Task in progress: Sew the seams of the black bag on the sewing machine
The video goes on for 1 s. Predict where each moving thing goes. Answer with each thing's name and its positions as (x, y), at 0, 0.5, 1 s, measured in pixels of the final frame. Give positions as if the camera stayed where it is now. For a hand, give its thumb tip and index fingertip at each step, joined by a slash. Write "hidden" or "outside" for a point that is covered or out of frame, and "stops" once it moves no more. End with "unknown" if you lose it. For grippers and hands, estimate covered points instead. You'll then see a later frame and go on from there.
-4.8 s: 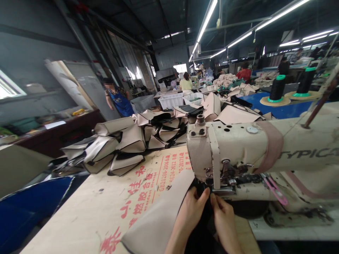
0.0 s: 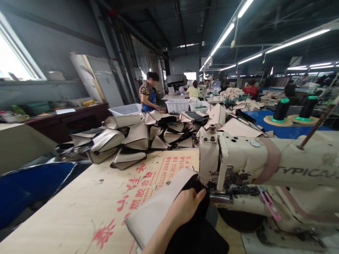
black and beige bag with buckle strap: (179, 217) (183, 210) (158, 248)
left hand: (203, 189)/(198, 202) (198, 197)/(198, 187) (168, 245)/(166, 229)

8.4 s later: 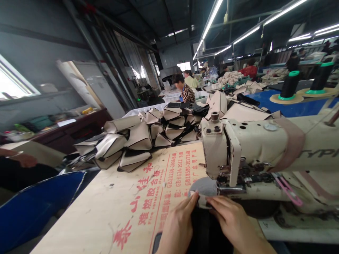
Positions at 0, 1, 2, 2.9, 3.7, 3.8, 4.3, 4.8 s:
black and beige bag with buckle strap: (201, 227) (209, 234) (209, 232) (207, 245) (207, 241) (207, 242) outside outside
left hand: (186, 218)/(200, 196) (205, 238)/(214, 226) (206, 234)/(213, 232) (204, 222)/(208, 221) (205, 214)/(204, 218) (206, 213)/(204, 218) (200, 240)/(198, 208) unknown
right hand: (217, 211)/(207, 203) (225, 235)/(211, 225) (219, 234)/(217, 232) (220, 231)/(212, 219) (214, 215)/(213, 222) (214, 214)/(213, 221) (215, 211)/(214, 219) (213, 211)/(215, 222)

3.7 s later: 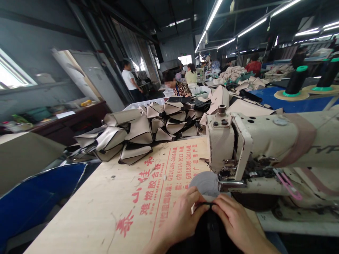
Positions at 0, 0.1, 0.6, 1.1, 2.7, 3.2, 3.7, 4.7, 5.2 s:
black and beige bag with buckle strap: (208, 231) (208, 232) (212, 244) (198, 249) (196, 206) (178, 204) (179, 202) (189, 217) (202, 231)
left hand: (206, 206)/(204, 210) (206, 205)/(204, 209) (200, 230)/(198, 200) unknown
right hand: (214, 207)/(213, 214) (214, 206)/(213, 213) (215, 203)/(214, 210) (214, 203)/(216, 214) (220, 185)/(214, 187) unknown

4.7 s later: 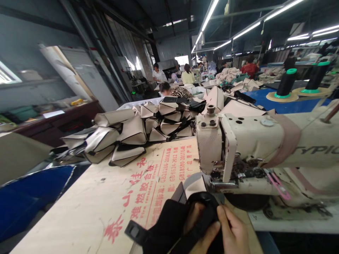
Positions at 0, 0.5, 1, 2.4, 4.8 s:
black and beige bag with buckle strap: (180, 222) (193, 237) (188, 227) (200, 225) (172, 201)
left hand: (210, 226)/(208, 214) (193, 211)/(204, 191) (190, 206)/(206, 206) (204, 202)/(209, 203) (208, 211)/(201, 202)
right hand: (219, 212)/(212, 209) (218, 216)/(213, 215) (215, 206)/(214, 214) (212, 206)/(209, 205) (213, 182)/(207, 186)

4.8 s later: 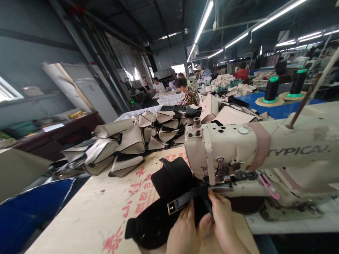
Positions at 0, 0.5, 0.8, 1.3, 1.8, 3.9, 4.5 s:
black and beige bag with buckle strap: (169, 208) (172, 206) (172, 199) (173, 199) (172, 198) (173, 201) (175, 196)
left hand: (204, 216)/(198, 208) (204, 185)/(206, 188) (204, 184)/(205, 186) (204, 185)/(204, 188) (205, 184)/(205, 185) (204, 185)/(204, 184) (204, 180)/(204, 178)

